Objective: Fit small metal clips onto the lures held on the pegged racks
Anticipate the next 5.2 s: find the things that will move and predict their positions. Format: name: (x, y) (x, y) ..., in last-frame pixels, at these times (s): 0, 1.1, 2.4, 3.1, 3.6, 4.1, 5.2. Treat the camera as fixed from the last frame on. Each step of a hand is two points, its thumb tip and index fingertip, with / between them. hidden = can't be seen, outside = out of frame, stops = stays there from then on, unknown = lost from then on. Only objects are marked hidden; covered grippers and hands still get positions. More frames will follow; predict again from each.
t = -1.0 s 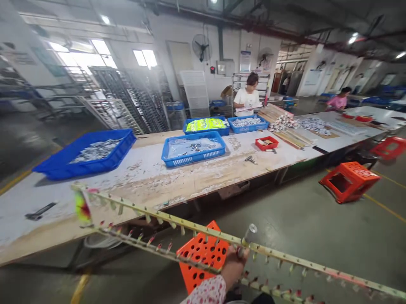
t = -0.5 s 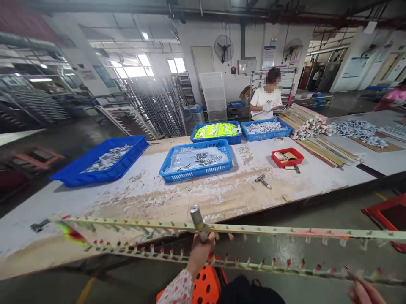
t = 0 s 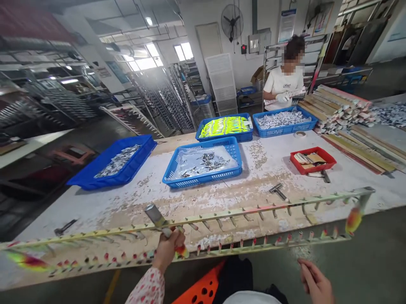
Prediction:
long yellow pegged rack: (178, 242) (172, 230) (182, 239) (183, 234) stops
light blue perforated tray: (204, 162) (204, 162) (202, 171) (197, 170) stops
bubble wrap sheet with metal pieces: (205, 160) (205, 160) (205, 160) (203, 180) (196, 169) (196, 174) (200, 173)
right hand: (302, 266)/(298, 263) (230, 216)/(231, 220) (202, 183)/(204, 183) (222, 163)/(227, 160) (217, 163)/(216, 164) (225, 170)/(221, 169) (223, 171)/(224, 173)

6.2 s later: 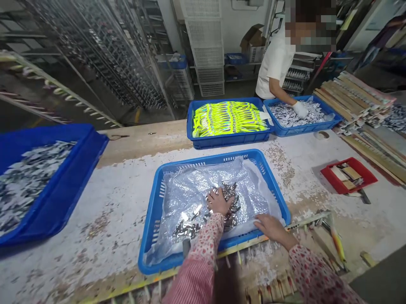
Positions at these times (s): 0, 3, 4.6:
handful of small shiny metal clips: (219, 195) outside outside
left hand: (234, 197)/(220, 187) (220, 282)/(222, 293) (250, 301)/(250, 303)
right hand: (256, 222)/(254, 221) outside outside

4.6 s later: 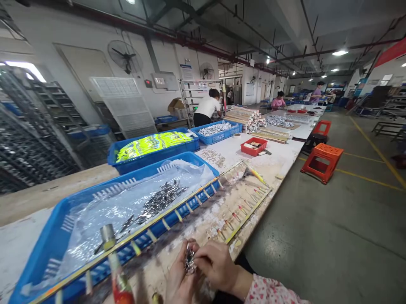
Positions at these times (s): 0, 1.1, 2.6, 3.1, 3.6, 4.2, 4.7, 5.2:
long yellow pegged rack: (124, 277) (124, 277) (135, 252) (185, 219) stops
handful of small shiny metal clips: (190, 258) outside (167, 247) (216, 198) (222, 200) stops
left hand: (190, 240)/(188, 240) outside (180, 242)/(182, 243) (222, 196)/(223, 198) (226, 196)/(227, 200) (227, 200)/(229, 202) stops
right hand: (197, 263)/(194, 264) outside (213, 189)/(211, 190) (219, 185)/(214, 183) (222, 188)/(219, 188) (222, 189)/(220, 189) (223, 189)/(220, 189) (230, 192)/(230, 193)

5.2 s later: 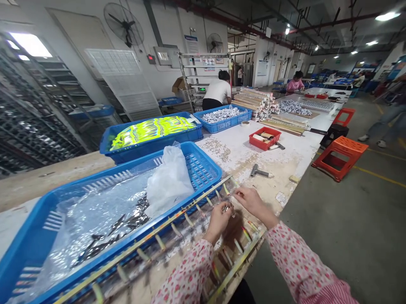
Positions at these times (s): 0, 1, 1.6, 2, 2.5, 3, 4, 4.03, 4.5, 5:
handful of small shiny metal clips: (226, 209) (233, 212) (234, 211) (227, 206) (229, 221) (217, 227) (217, 216) stops
left hand: (232, 208)/(233, 209) (240, 212)/(239, 215) (240, 212)/(239, 216) (236, 202)/(236, 207) (231, 207)/(237, 210) (220, 211)/(222, 219) (225, 215)/(224, 217) stops
right hand: (235, 198)/(234, 198) (250, 222)/(246, 223) (250, 222)/(246, 224) (255, 227)/(254, 225) (233, 218)/(231, 218) (226, 221)/(226, 223) (217, 201)/(215, 198) stops

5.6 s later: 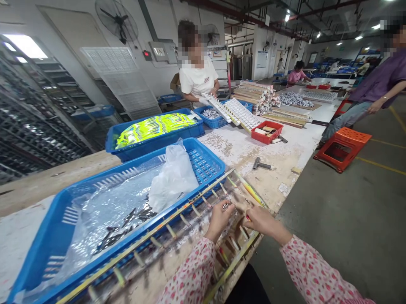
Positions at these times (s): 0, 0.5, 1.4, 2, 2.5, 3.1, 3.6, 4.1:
handful of small shiny metal clips: (226, 206) (229, 209) (222, 207) (212, 232) (212, 233) (212, 220) (213, 215) (214, 216)
left hand: (234, 205)/(232, 206) (237, 210)/(236, 213) (232, 203)/(230, 205) (209, 211)/(208, 216) (219, 232)/(223, 236) (216, 219)/(219, 219) (218, 214)/(221, 215) (219, 217)/(221, 218)
right hand: (245, 219)/(246, 221) (246, 220)/(242, 220) (252, 225)/(250, 224) (219, 238)/(225, 246) (220, 224)/(229, 231) (214, 199)/(209, 200) (214, 201)/(209, 200) (216, 200)/(212, 198)

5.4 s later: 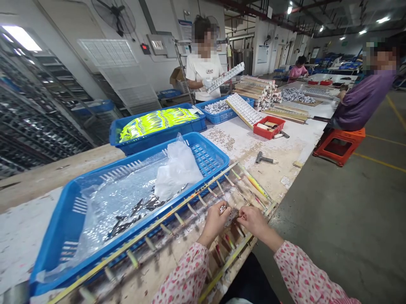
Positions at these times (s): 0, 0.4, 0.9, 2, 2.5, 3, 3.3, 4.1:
handful of small shiny metal clips: (223, 209) (224, 206) (218, 220) (209, 214) (209, 216) (213, 219) (215, 219) (208, 217)
left hand: (229, 208)/(227, 214) (230, 206)/(229, 210) (233, 228)/(230, 209) (214, 212)/(217, 213) (216, 215)/(217, 218) (223, 218)/(219, 222) (225, 217)/(221, 222) (216, 210)/(219, 212)
right hand: (240, 218)/(240, 219) (239, 218)/(240, 219) (221, 221)/(219, 218) (211, 198)/(206, 197) (225, 214)/(228, 217) (232, 228)/(232, 226) (231, 229)/(232, 228) (239, 230)/(238, 230)

